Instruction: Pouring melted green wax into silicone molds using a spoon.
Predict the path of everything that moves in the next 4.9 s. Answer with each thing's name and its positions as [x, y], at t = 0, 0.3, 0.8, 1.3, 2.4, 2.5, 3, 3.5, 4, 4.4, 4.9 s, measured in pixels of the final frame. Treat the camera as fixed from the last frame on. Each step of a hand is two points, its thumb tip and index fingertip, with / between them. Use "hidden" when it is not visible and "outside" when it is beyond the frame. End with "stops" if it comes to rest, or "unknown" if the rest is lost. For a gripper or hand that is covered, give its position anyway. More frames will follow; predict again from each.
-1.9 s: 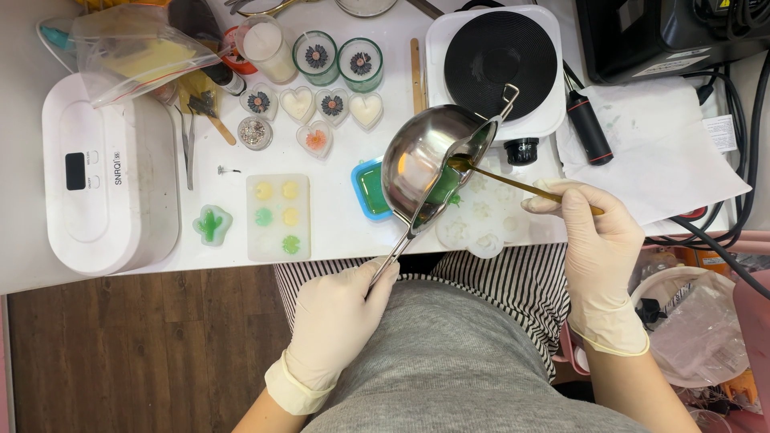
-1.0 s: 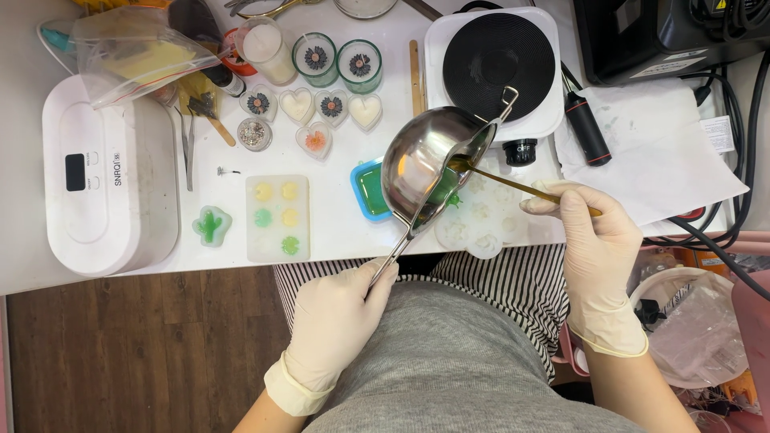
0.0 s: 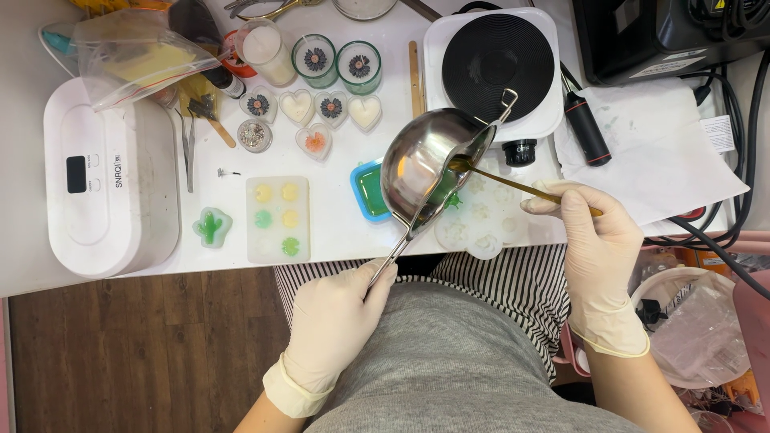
stainless steel melting pot: [434, 168] [435, 168] [435, 168] [436, 167] [407, 145] [410, 151] [431, 165] [437, 167] [439, 167] [428, 161] [415, 148]
long gold spoon: [526, 188] [525, 187] [526, 188] [527, 189] [537, 175] [535, 176] [527, 184] [531, 184] [533, 184] [527, 182] [534, 178]
left hand: [393, 273]/[384, 268] [392, 273]/[383, 267] [392, 271]/[385, 264] [392, 271]/[385, 263] [371, 258]/[378, 263] [374, 263]/[380, 267] [388, 271]/[382, 264] [389, 273]/[380, 264] [390, 272]/[382, 264] [386, 268]/[381, 260] [373, 261]/[388, 270]
right hand: [569, 193]/[555, 188] [568, 193]/[554, 188] [568, 193]/[553, 189] [567, 192]/[552, 188] [597, 185]/[575, 179] [595, 186]/[574, 180] [577, 191]/[558, 186] [577, 188]/[559, 184] [578, 188]/[559, 184] [578, 189]/[559, 185] [590, 189]/[568, 180]

